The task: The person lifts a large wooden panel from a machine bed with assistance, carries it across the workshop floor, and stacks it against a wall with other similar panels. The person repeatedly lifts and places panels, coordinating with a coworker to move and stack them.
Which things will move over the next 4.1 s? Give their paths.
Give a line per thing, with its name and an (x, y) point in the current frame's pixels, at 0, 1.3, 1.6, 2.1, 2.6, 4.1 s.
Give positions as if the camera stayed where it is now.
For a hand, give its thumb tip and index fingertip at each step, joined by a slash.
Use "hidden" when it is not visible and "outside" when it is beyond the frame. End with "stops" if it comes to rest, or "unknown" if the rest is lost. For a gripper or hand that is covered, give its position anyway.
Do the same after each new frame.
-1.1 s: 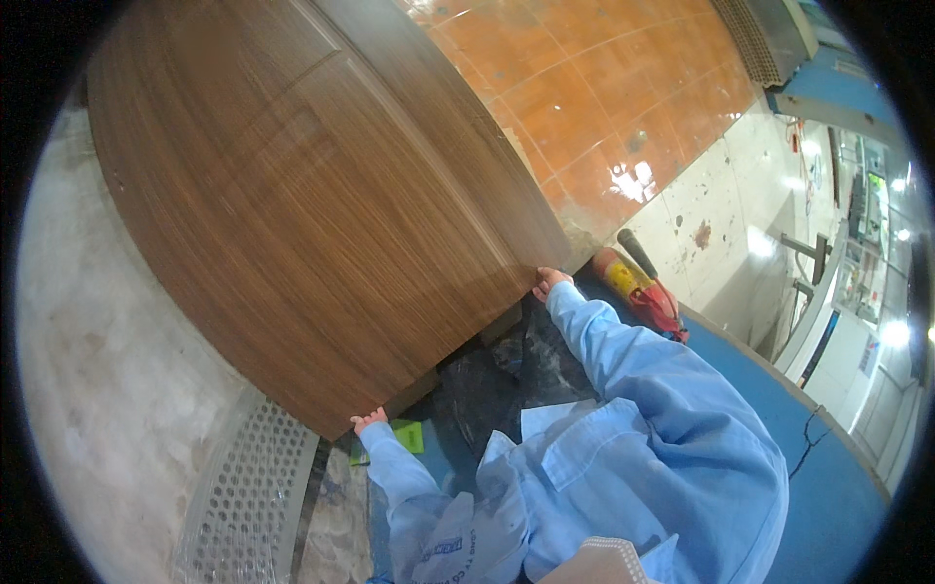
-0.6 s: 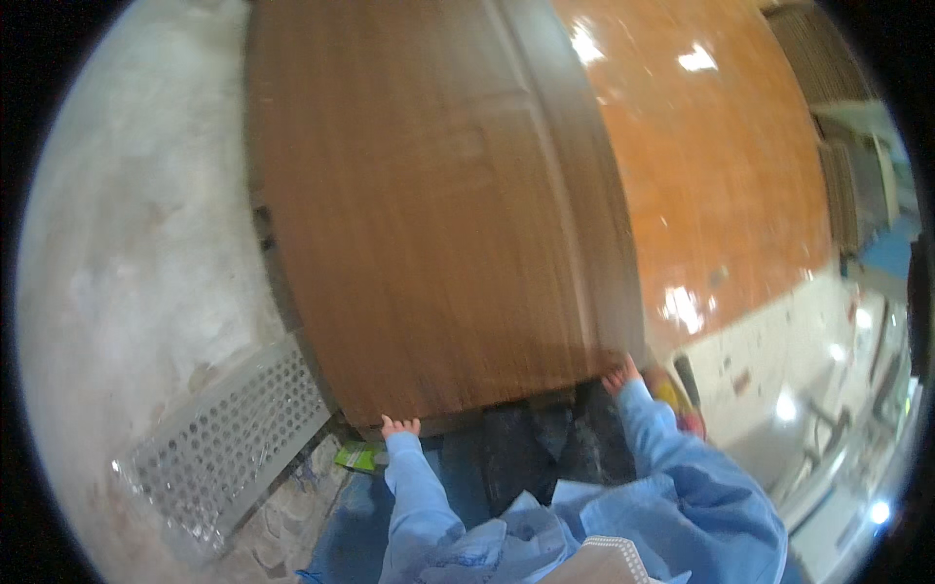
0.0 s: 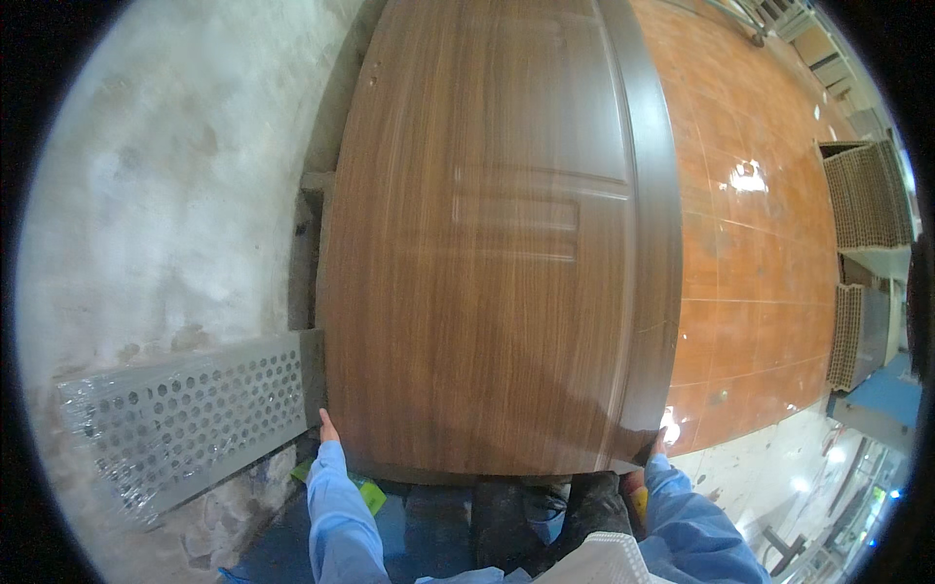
large brown wood-grain door panel: (497, 212) (620, 171) (598, 190) (562, 180) (580, 150) (586, 123)
left hand: (321, 406)/(334, 418) (645, 299)/(630, 277) (637, 295)/(622, 274) (624, 286)/(608, 264) (625, 298)/(609, 279) (726, 453)/(722, 450)
right hand: (668, 425)/(652, 428) (635, 436)/(630, 436) (628, 444)/(622, 440) (598, 461)/(576, 448) (588, 447)/(574, 445) (724, 459)/(717, 458)

